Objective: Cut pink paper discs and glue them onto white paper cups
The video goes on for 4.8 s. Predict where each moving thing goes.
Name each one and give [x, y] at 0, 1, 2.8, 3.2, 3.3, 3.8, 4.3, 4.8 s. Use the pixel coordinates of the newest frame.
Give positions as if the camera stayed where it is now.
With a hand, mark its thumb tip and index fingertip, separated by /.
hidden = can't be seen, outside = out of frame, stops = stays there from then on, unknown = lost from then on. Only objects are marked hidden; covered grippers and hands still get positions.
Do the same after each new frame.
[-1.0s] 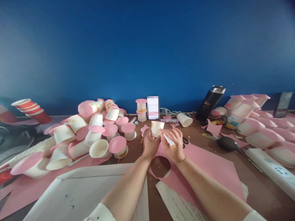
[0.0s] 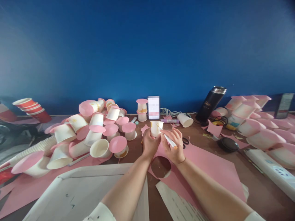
white marker with orange end: [170, 141] [168, 141] [168, 141] [165, 146] [165, 146] [168, 142] stops
right hand: [163, 135]/[160, 132] [162, 135]/[159, 132] [162, 135]/[159, 132] [158, 140]/[154, 136] [158, 141]/[154, 137] [161, 138]/[158, 134] [162, 135]/[160, 132] [162, 135]/[159, 132]

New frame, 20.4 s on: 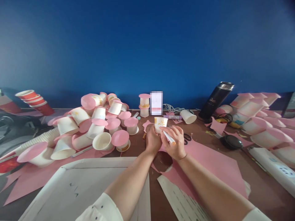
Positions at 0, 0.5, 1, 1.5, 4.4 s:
white paper cup with orange drawings: [160, 125] [159, 125] [155, 123] [155, 122] [160, 123]

